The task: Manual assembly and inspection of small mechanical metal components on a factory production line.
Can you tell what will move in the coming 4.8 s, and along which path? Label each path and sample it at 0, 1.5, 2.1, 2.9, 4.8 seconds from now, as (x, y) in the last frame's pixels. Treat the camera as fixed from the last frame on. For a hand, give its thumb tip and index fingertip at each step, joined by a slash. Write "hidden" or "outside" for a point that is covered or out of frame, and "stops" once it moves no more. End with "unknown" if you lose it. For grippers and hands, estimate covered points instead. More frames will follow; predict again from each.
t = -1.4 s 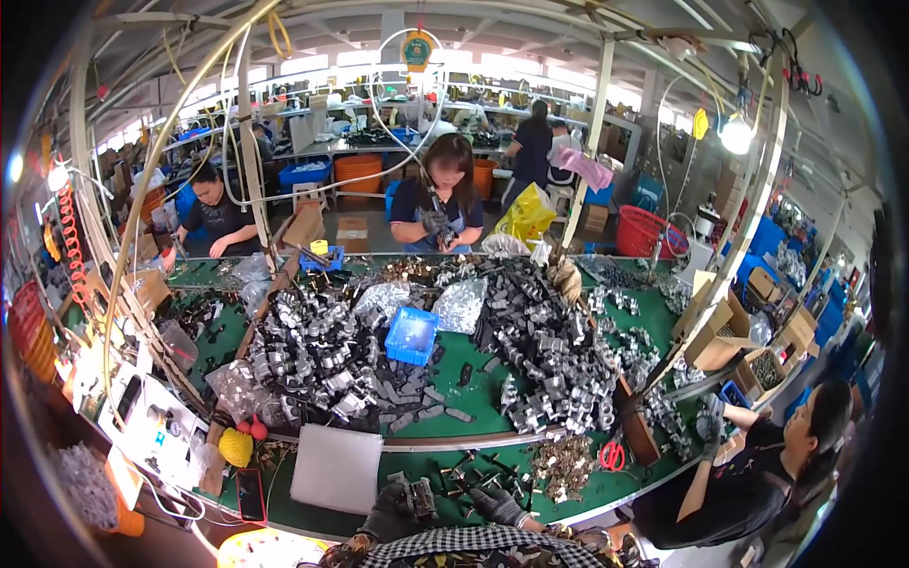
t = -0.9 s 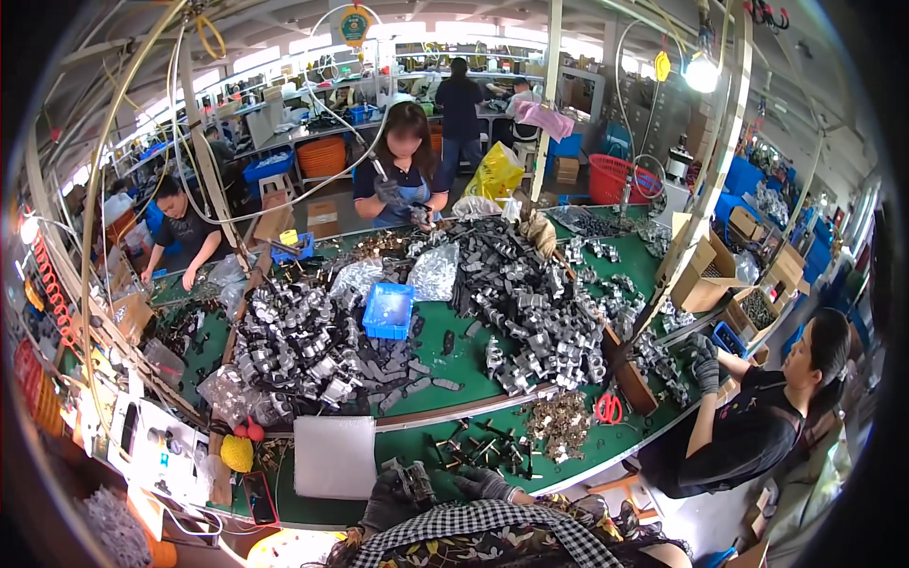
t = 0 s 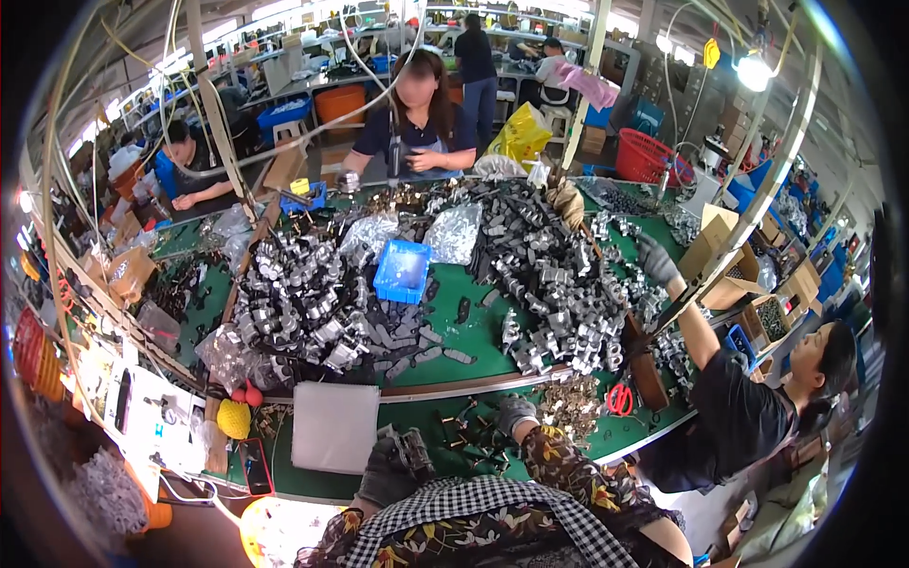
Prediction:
silver twin-bore caliper body: (412, 452) (398, 432) (410, 403) (446, 431) (389, 397)
black bracket with brass pins: (493, 408) (538, 352) (441, 365) (503, 372) (443, 290)
left hand: (387, 441)/(405, 435) (376, 424)/(394, 419) (395, 390)/(415, 383) (445, 437)/(456, 427) (382, 415)/(385, 405)
right hand: (496, 417)/(506, 405) (536, 368)/(533, 355) (454, 386)/(447, 386) (495, 395)/(490, 385) (439, 286)/(434, 298)

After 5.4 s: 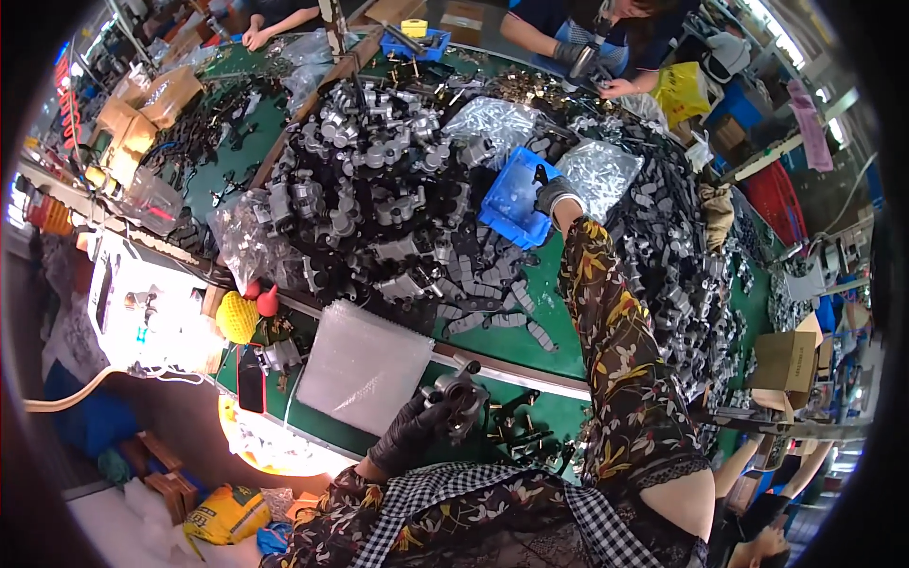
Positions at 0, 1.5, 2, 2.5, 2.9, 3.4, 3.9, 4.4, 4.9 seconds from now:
silver twin-bore caliper body: (459, 399) (455, 398) (453, 404) (445, 419) (499, 482) (505, 489) stops
black bracket with brass pins: (541, 177) (512, 191) (509, 197) (578, 207) (642, 468) (597, 443) (537, 481) (534, 465) (536, 475)
black bracket with brass pins: hidden hidden hidden hidden (620, 517) (602, 493) (587, 509) (587, 498) (586, 507)
left hand: (441, 407)/(458, 392) (439, 411)/(459, 394) (432, 414)/(454, 395) (420, 432)/(447, 409) (468, 509)/(496, 456) (460, 490)/(502, 466) (477, 480)/(519, 475) (486, 496)/(520, 472) (484, 492)/(514, 467)
right hand: (533, 193)/(536, 184) (519, 210)/(522, 199) (517, 202)/(515, 188) (596, 210)/(584, 207) (656, 506)/(633, 461) (619, 477)/(613, 437) (579, 504)/(564, 466) (571, 491)/(558, 451) (567, 496)/(553, 468)

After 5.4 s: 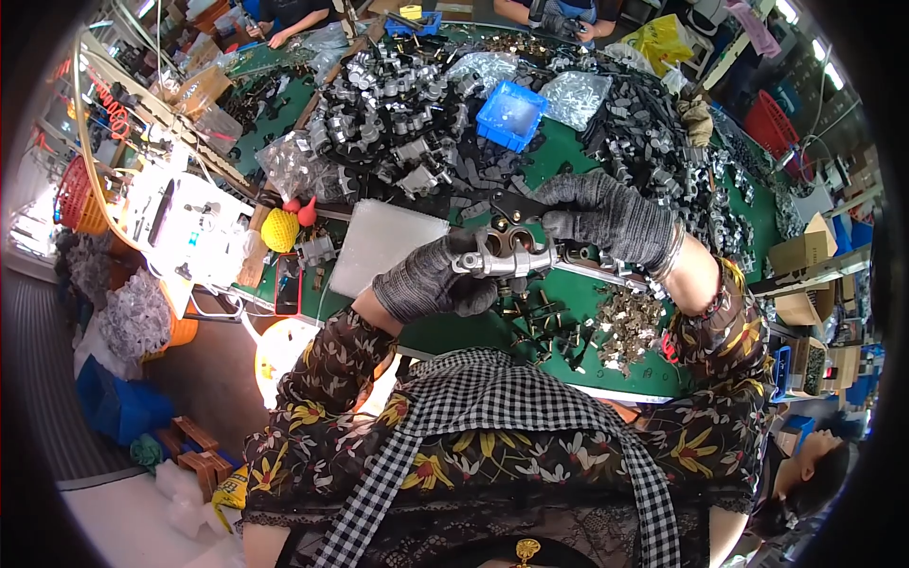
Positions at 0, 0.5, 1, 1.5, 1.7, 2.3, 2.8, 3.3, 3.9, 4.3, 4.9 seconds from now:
silver twin-bore caliper body: (506, 251) (491, 259) (499, 260) (488, 279) (488, 292) (484, 308) (488, 316) (487, 319) (566, 227) (616, 144) (635, 122)
black bracket with brass pins: (517, 206) (523, 220) (541, 237) (520, 250) (519, 265) (507, 289) (510, 297) (507, 303) (579, 223) hidden hidden
left hand: (487, 239)/(512, 245) (475, 269)/(491, 256) (483, 238)/(508, 259) (486, 242)/(509, 246) (487, 256)/(505, 266) (482, 281)/(492, 288) (493, 287)/(502, 299) (499, 293)/(509, 296) (494, 251)/(504, 266) (467, 303)/(468, 304) (484, 278)/(481, 276)
right hand: (550, 225)/(530, 203) (534, 241)/(520, 220) (553, 257)/(524, 228) (523, 279)/(522, 247) (522, 291)/(517, 261) (517, 323)/(505, 283) (520, 324)/(507, 299) (518, 335)/(505, 301) (583, 242)/(567, 242) (613, 140)/(619, 134) (626, 123)/(635, 124)

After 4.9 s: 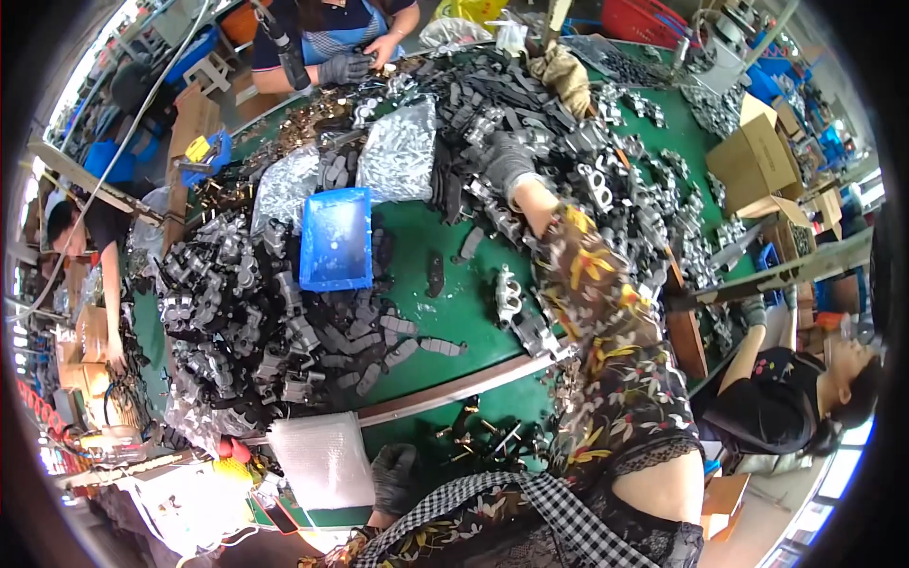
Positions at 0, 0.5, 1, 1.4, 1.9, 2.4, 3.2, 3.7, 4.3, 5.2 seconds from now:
silver twin-bore caliper body: hidden (584, 185) (451, 455) (428, 553) (425, 535) (436, 539) (426, 542) (422, 544) (415, 538) (410, 522)
left hand: (416, 455)/(412, 450) (412, 464)/(413, 457) (391, 490)/(420, 477) (399, 528)/(428, 514) (396, 528)/(421, 525) (414, 534)/(434, 525) (418, 540)/(428, 529) (438, 547)/(437, 534) (412, 535)/(409, 526) (398, 516)/(408, 507)
right hand: (475, 152)/(488, 143) (579, 192)/(586, 187) (483, 456)/(470, 441) (454, 557)/(427, 563) (484, 533)/(475, 514) (486, 525)/(478, 507) (472, 523)/(464, 508) (477, 523)/(472, 505) (494, 499)/(489, 484) (582, 382)/(585, 370)

